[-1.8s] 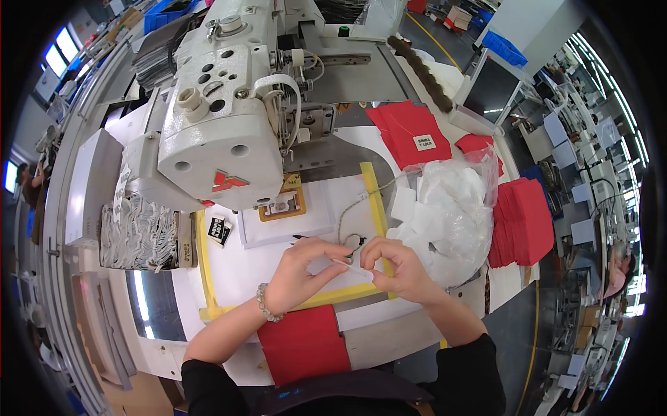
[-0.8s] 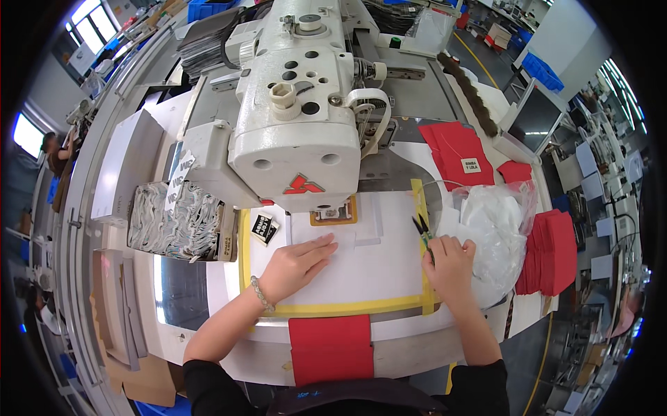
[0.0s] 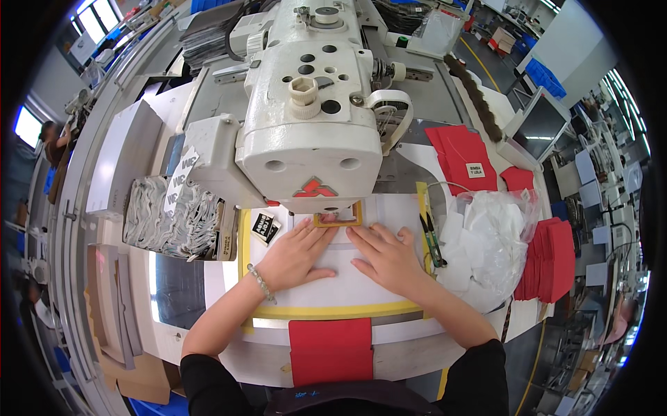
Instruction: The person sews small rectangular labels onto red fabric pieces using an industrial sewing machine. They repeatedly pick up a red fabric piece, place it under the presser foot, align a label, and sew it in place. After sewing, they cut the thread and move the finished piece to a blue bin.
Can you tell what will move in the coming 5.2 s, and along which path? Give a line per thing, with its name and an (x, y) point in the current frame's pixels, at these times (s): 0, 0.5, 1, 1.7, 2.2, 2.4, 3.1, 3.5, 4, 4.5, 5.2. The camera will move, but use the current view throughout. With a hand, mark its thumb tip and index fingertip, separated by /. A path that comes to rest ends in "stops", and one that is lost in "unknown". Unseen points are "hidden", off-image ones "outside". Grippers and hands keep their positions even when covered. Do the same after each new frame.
red fabric piece: (331, 352) (331, 352) (331, 352) (331, 352) (331, 352) (331, 352) (333, 354) (340, 348) (402, 253) (390, 232) (337, 214)
left hand: (333, 275)/(333, 225) (337, 271)/(331, 222) (337, 265)/(327, 217) (342, 262)/(332, 211) (342, 330)/(343, 326) (338, 328)/(340, 326) (334, 330)/(338, 326) (336, 342)/(347, 336) (366, 290)/(382, 269) (341, 260)/(351, 250) (304, 240)/(309, 226)
right hand: (355, 262)/(352, 233) (352, 256)/(352, 227) (351, 257)/(350, 226) (352, 257)/(351, 227) (384, 314)/(378, 302) (387, 326)/(381, 317) (379, 346)/(372, 336) (371, 361)/(355, 358) (411, 280)/(423, 238) (403, 258)/(415, 214) (375, 247)/(367, 229)

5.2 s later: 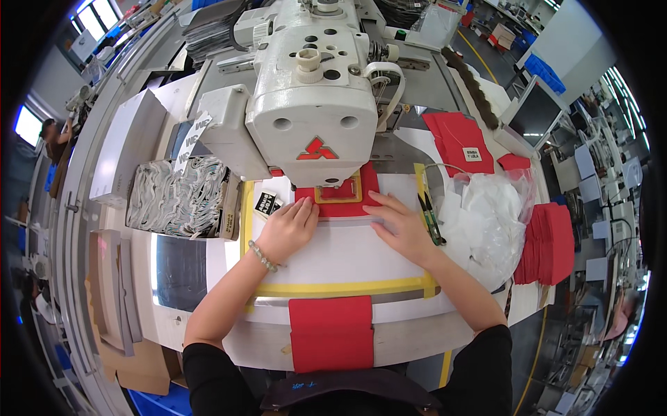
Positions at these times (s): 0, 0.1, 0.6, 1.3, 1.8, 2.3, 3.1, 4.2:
Bimba y Lola label: (268, 204) (268, 204) (268, 204) (268, 204) (268, 204) (270, 208) (308, 229) (338, 209)
left hand: (306, 220)/(311, 207) (308, 221)/(311, 207) (303, 235)/(296, 221) (301, 234)/(297, 225) (299, 234)/(296, 226) (273, 220)/(267, 194) (304, 239)/(291, 211) (326, 215)/(332, 202)
right hand: (375, 227)/(368, 209) (374, 225)/(367, 211) (373, 227)/(368, 217) (395, 228)/(384, 220) (388, 235)/(376, 219) (386, 234)/(376, 220) (324, 237)/(320, 216) (349, 210)/(345, 194)

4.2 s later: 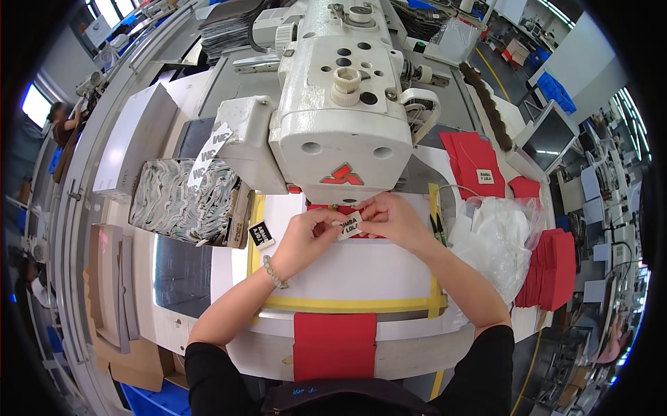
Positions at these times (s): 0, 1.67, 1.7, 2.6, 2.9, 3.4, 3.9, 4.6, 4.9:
Bimba y Lola label: (349, 225) (355, 211) (355, 211) (353, 209) (352, 209) (346, 208) (346, 211) (348, 209) (351, 209)
left hand: (337, 230)/(343, 216) (351, 249)/(347, 212) (352, 250)/(348, 213) (361, 252)/(355, 213) (363, 247)/(359, 212) (351, 257)/(351, 220) (333, 238)/(323, 197) (338, 233)/(322, 198) (340, 233)/(325, 200)
right hand: (360, 226)/(357, 209) (369, 216)/(364, 208) (368, 215)/(363, 207) (370, 220)/(369, 206) (376, 216)/(370, 206) (362, 228)/(351, 213) (355, 226)/(346, 213) (361, 230)/(346, 213) (369, 230)/(352, 213)

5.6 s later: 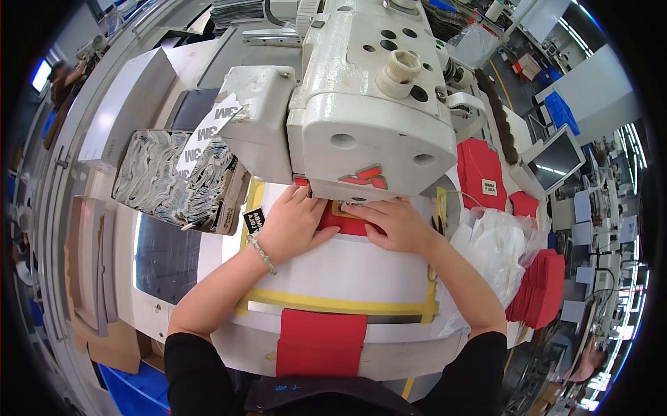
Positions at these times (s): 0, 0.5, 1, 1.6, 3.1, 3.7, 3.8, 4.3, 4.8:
Bimba y Lola label: (351, 208) (346, 208) hidden hidden (336, 201) stops
left hand: (335, 229)/(322, 196) (326, 222)/(321, 192) (322, 206)/(320, 185) (324, 209)/(321, 185) (315, 214)/(328, 202) (313, 215)/(329, 206) (312, 215)/(328, 206) (309, 212)/(326, 204) (304, 201)/(310, 197)
right hand: (370, 228)/(352, 212) (366, 228)/(348, 209) (369, 216)/(351, 194) (365, 233)/(360, 205) (355, 229)/(352, 219) (349, 231)/(346, 221) (348, 233)/(345, 221) (353, 235)/(349, 227) (360, 225)/(361, 222)

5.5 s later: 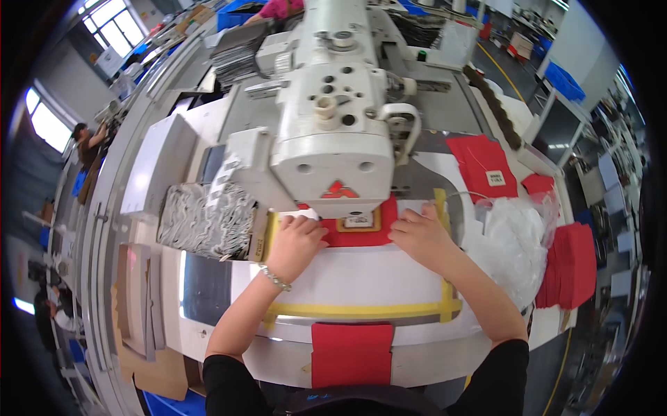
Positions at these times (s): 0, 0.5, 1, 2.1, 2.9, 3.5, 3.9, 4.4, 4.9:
red fabric piece: (355, 226) (359, 216) (365, 240) (375, 265) (367, 268) (330, 296) (323, 295) (315, 297) (298, 292)
Bimba y Lola label: (359, 219) (373, 214) (375, 240) (388, 261) (374, 273) (348, 301) (340, 301) (329, 310) (304, 306)
black and green thread snips: (437, 241) (437, 241) (437, 241) (449, 238) (443, 232) (432, 226) (381, 253) (364, 249) (450, 243)
left hand: (324, 244)/(324, 232) (355, 244)/(350, 243) (357, 267)/(353, 266) (363, 284)/(360, 283) (343, 297)/(346, 293) (353, 337)/(363, 330) (339, 342)/(350, 334) (317, 344)/(325, 338) (269, 336)/(276, 325)
right hand: (401, 241)/(397, 239) (407, 229)/(408, 227) (415, 261)/(412, 258) (446, 261)/(464, 240) (472, 261)/(478, 247) (437, 239)/(436, 229) (390, 254)/(371, 235) (382, 252)/(366, 240) (453, 250)/(451, 229)

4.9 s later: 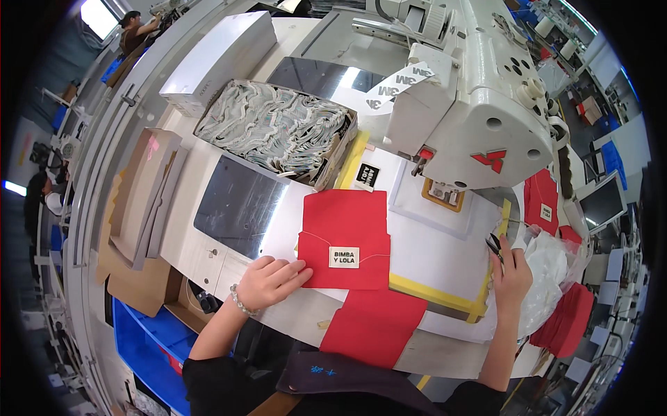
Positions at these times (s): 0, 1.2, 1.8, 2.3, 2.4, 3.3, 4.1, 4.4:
red fabric piece: (344, 239) (282, 230) stops
Bimba y Lola label: (344, 257) (270, 243) stops
black and green thread snips: (496, 249) (481, 282) stops
small white backing patch: hidden hidden (503, 309) (500, 303) (499, 301) (503, 296) (448, 292) (423, 292)
left hand: (292, 277)/(307, 269) (254, 226)/(268, 213) (386, 282)/(404, 278) (405, 299)/(422, 294) (405, 300)/(423, 295) (400, 300)/(415, 293) (436, 300)/(461, 286) (423, 289)/(438, 276)
right hand: (494, 256)/(502, 236) (508, 292)/(515, 284) (495, 311)/(506, 300) (495, 308)/(503, 303) (496, 307)/(503, 304) (505, 304)/(508, 302) (441, 296)/(449, 292) (423, 295)/(425, 290)

